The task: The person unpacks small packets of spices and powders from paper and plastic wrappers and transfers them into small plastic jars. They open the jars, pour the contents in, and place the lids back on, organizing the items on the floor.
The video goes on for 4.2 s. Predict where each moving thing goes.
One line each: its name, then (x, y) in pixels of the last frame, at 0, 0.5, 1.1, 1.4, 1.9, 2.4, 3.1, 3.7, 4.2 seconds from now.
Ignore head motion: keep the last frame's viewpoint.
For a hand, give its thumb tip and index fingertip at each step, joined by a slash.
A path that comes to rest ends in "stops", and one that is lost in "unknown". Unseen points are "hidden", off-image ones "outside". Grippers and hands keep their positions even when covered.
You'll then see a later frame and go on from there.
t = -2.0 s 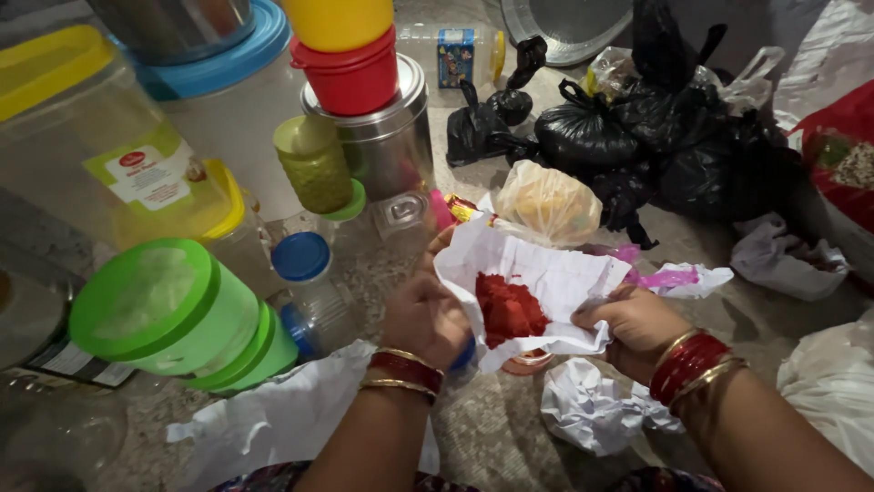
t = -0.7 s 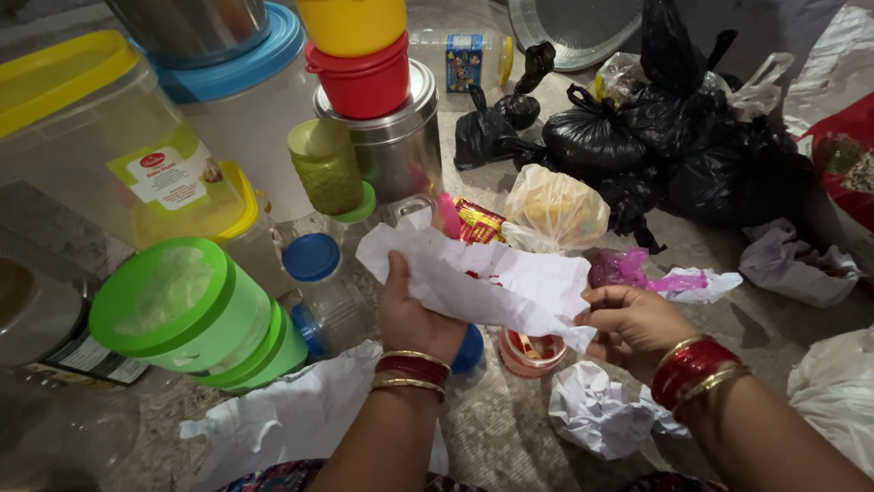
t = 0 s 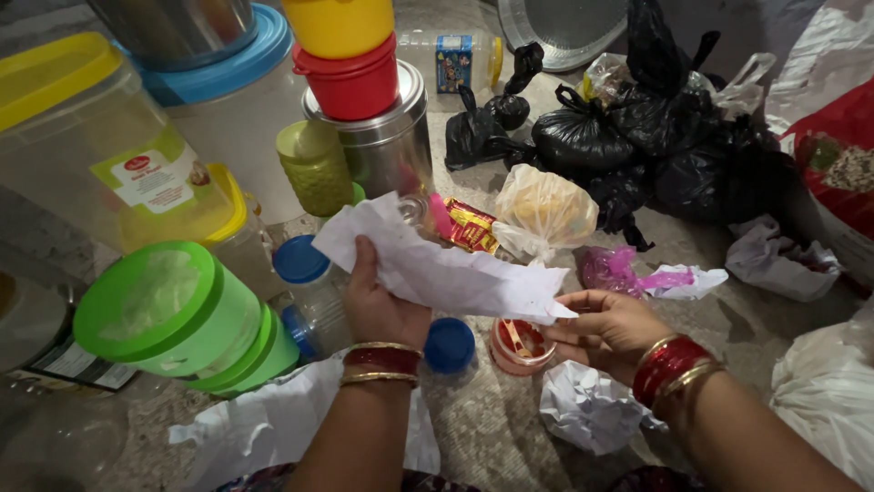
white paper spice wrapper: (440, 269) (501, 271) (551, 276) (569, 291) (565, 296) (563, 287) (564, 283) (504, 274) (466, 285)
left hand: (361, 238)/(388, 218) (463, 237)/(486, 245) (523, 268)/(556, 231) (548, 291)/(587, 257) (502, 309)/(480, 239) (545, 346)/(459, 259) (488, 321)/(507, 275) (461, 313)/(464, 295) (458, 318)/(436, 290)
right hand: (561, 320)/(560, 305) (572, 318)/(566, 300) (580, 319)/(573, 280) (566, 315)/(559, 292) (573, 288)/(562, 264) (567, 299)/(572, 260) (574, 306)/(569, 294) (548, 329)/(552, 295) (544, 316)/(544, 294)

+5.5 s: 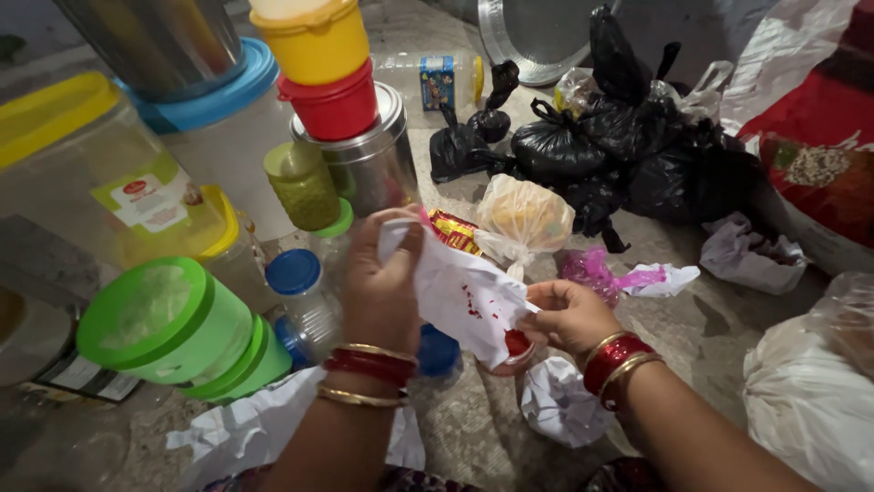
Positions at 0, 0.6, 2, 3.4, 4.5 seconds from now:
white paper spice wrapper: (459, 291) (565, 294) (576, 287) (283, 376) (282, 420)
left hand: (415, 226)/(418, 220) (547, 284)/(553, 267) (520, 325)/(525, 306) (161, 434)/(140, 432) (148, 435)/(158, 424)
right hand: (530, 316)/(525, 295) (535, 315)/(528, 295) (560, 276)/(553, 260) (367, 406)/(357, 340) (385, 420)/(375, 357)

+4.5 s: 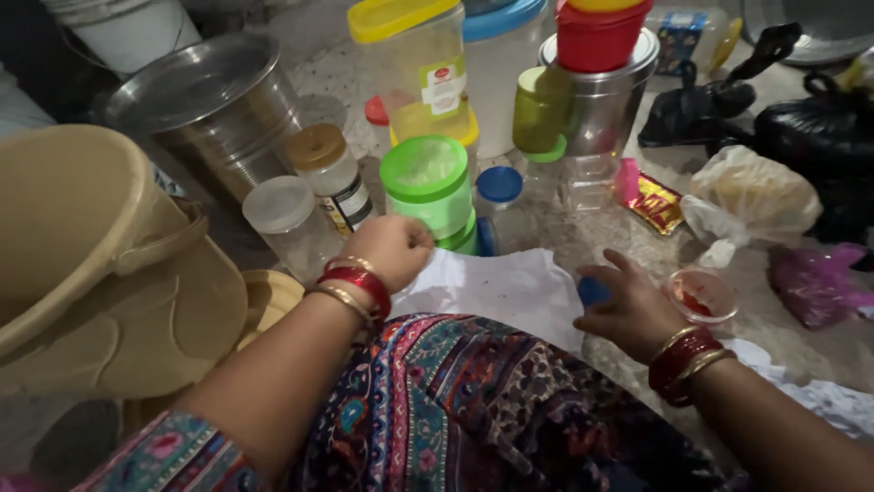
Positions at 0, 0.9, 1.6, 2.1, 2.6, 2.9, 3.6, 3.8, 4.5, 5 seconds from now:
small clear jar with red powder: (698, 299) (698, 299) (701, 303) (695, 312) (729, 285) (750, 259) (697, 245) (710, 260) (721, 273) (709, 258)
blue jar lid: (594, 290) (594, 290) (611, 291) (638, 303) (720, 274) (792, 235) (769, 297) (756, 324) (785, 282) (811, 245)
left hand: (425, 250)/(426, 248) (655, 284)/(661, 270) (635, 299)/(653, 264) (668, 301)/(645, 273) (743, 300)/(711, 261) (770, 312)/(721, 203) (706, 288)/(673, 208) (713, 302)/(685, 221) (720, 321)/(695, 231) (721, 303)/(685, 222)
right hand: (578, 321)/(582, 270) outside (688, 340)/(734, 261) (683, 341)/(703, 275) (707, 301)/(780, 219) (740, 284)/(778, 229) (812, 271)/(822, 259) (786, 309)/(809, 278) (706, 327)/(736, 290) (776, 255)/(847, 236)

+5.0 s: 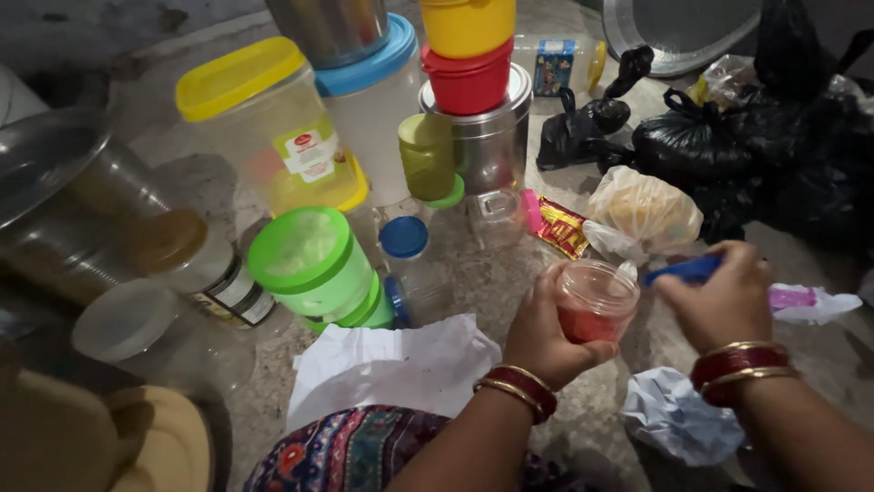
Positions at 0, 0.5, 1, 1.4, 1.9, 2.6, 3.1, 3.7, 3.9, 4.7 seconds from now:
small clear jar with red powder: (593, 305) (622, 341) (614, 336) (608, 331) (604, 319) (113, 486) outside outside outside outside
blue jar lid: (683, 269) (653, 325) (647, 324) (640, 322) (635, 305) (113, 441) outside hidden outside outside
left hand: (614, 352)/(566, 265) (634, 399)/(610, 292) (622, 373)/(612, 286) (615, 363)/(609, 282) (613, 360)/(606, 268) outside/(22, 378) outside unknown
right hand: (657, 281)/(711, 252) (647, 359)/(650, 279) (635, 322)/(656, 309) (637, 335)/(627, 282) (630, 315)/(635, 268) (205, 477)/(177, 380) outside unknown

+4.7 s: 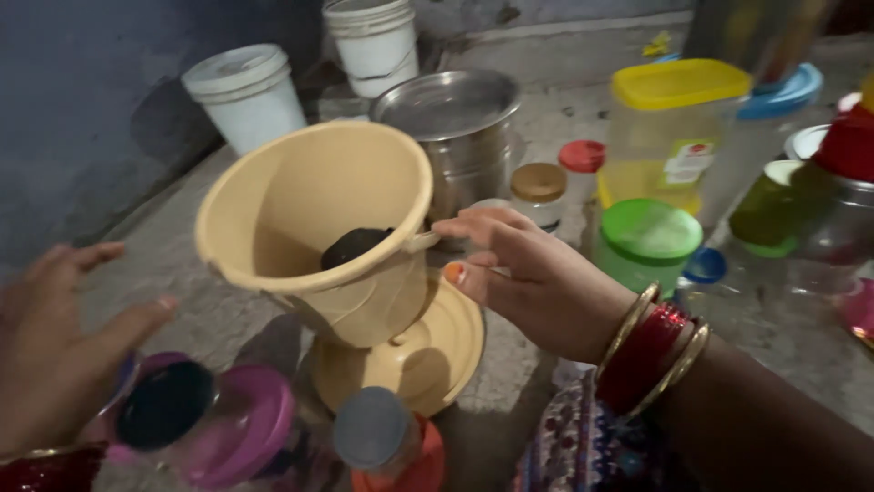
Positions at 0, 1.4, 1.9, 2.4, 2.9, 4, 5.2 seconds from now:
empty clear square plastic jar: (822, 300) (822, 300) (822, 300) (822, 300) (822, 300) (822, 300) outside
left hand: (170, 310)/(111, 260) outside outside outside outside (869, 388)/(871, 355) outside
right hand: (457, 271)/(433, 229) outside outside outside outside outside outside

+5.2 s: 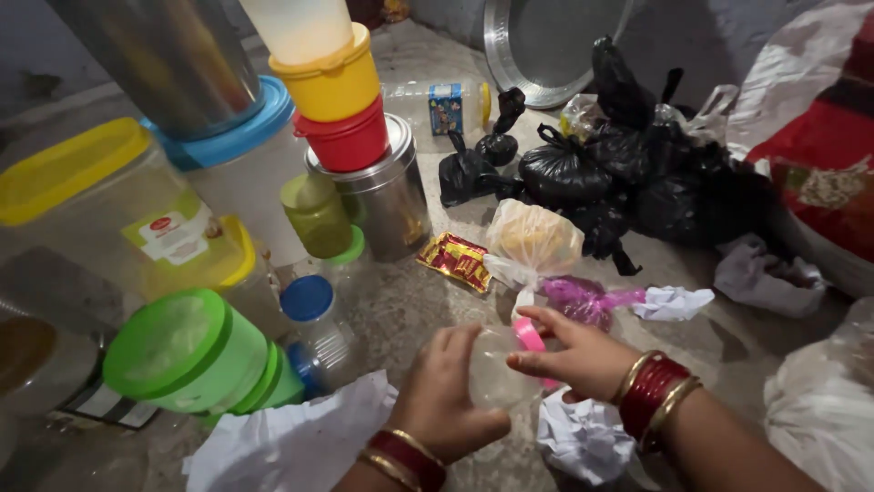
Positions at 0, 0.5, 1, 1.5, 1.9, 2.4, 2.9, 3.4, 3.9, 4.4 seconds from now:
empty clear square plastic jar: (500, 366) (500, 402) (496, 387) (527, 372) (529, 363) (516, 365) (499, 337) (505, 351) (508, 344) (495, 328)
pink jar lid: (534, 350) (546, 352) (580, 310) (598, 305) (592, 307) (588, 310) (653, 285) (692, 301) (685, 291) (645, 296)
left hand: (499, 411)/(476, 327) (496, 431)/(494, 362) (449, 357)/(498, 367) (517, 423)/(510, 321) (511, 418)/(503, 306) (506, 411)/(503, 311) (492, 385)/(472, 288) (503, 393)/(487, 305) (506, 385)/(488, 294) (492, 379)/(469, 286)
right hand: (506, 361)/(518, 316) (539, 398)/(524, 312) (587, 353)/(557, 270) (607, 281)/(585, 285) (607, 282)/(575, 292) (602, 288)/(574, 300) (647, 261)/(640, 263) (688, 261)/(700, 273) (678, 263)/(696, 264) (634, 277)/(640, 284)

